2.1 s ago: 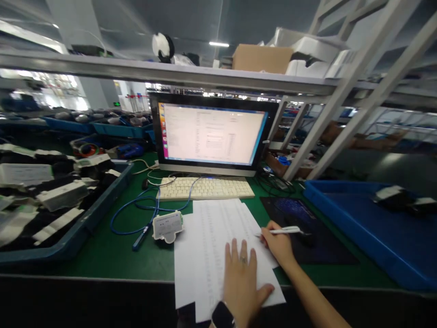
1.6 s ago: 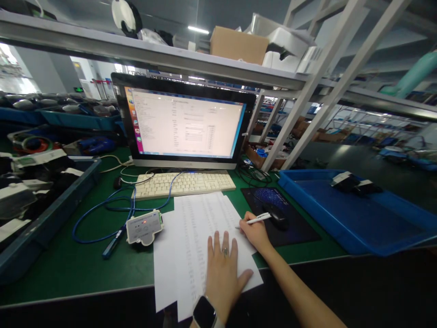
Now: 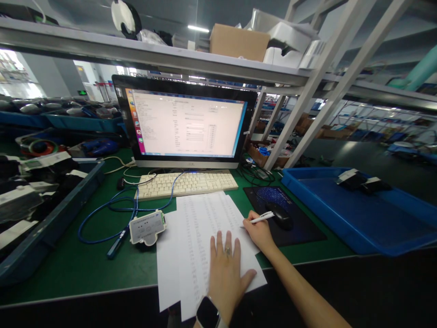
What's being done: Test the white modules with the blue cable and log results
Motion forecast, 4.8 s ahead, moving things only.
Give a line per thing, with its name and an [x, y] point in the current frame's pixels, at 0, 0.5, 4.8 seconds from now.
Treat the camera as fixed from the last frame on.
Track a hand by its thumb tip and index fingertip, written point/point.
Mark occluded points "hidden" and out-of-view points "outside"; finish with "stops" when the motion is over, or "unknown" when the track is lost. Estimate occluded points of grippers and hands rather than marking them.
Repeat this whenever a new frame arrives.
white pen: [259, 219] [259, 218] [251, 211]

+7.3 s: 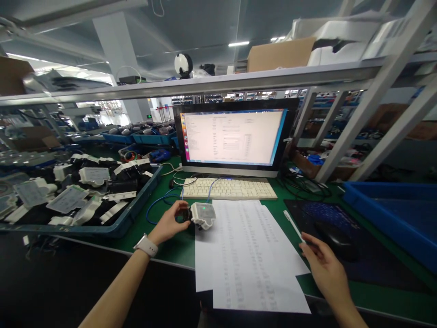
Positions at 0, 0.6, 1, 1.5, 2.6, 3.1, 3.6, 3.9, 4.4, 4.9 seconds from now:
white module with black body: [202, 215] [194, 227] [192, 222] stops
left hand: [188, 219]/[189, 205] [193, 240]/[194, 230] [191, 233]/[193, 224] stops
right hand: [302, 243]/[302, 235] [300, 244]/[302, 237] [300, 244]/[302, 238] [305, 246]/[306, 243] unknown

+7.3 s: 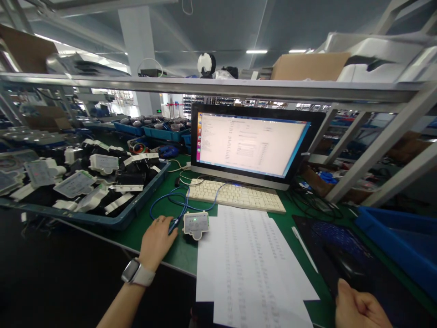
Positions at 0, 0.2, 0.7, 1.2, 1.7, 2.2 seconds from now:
blue cable with probe: [176, 216] [177, 215] [175, 187] [187, 190] [186, 194] [185, 194]
left hand: [174, 227]/[174, 222] [170, 229]/[172, 228] [184, 211]/[179, 204] [194, 215]/[192, 209] [192, 218]/[190, 211] [190, 220]/[188, 212]

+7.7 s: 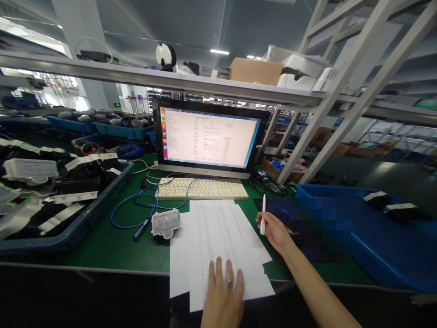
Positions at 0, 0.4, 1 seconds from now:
white pen: [263, 215] [263, 217] [265, 230]
left hand: [236, 296]/[241, 272] [250, 294]/[245, 270] [270, 309]/[251, 255]
right hand: [261, 214]/[260, 215] [258, 219]/[256, 217] [249, 230]/[253, 235]

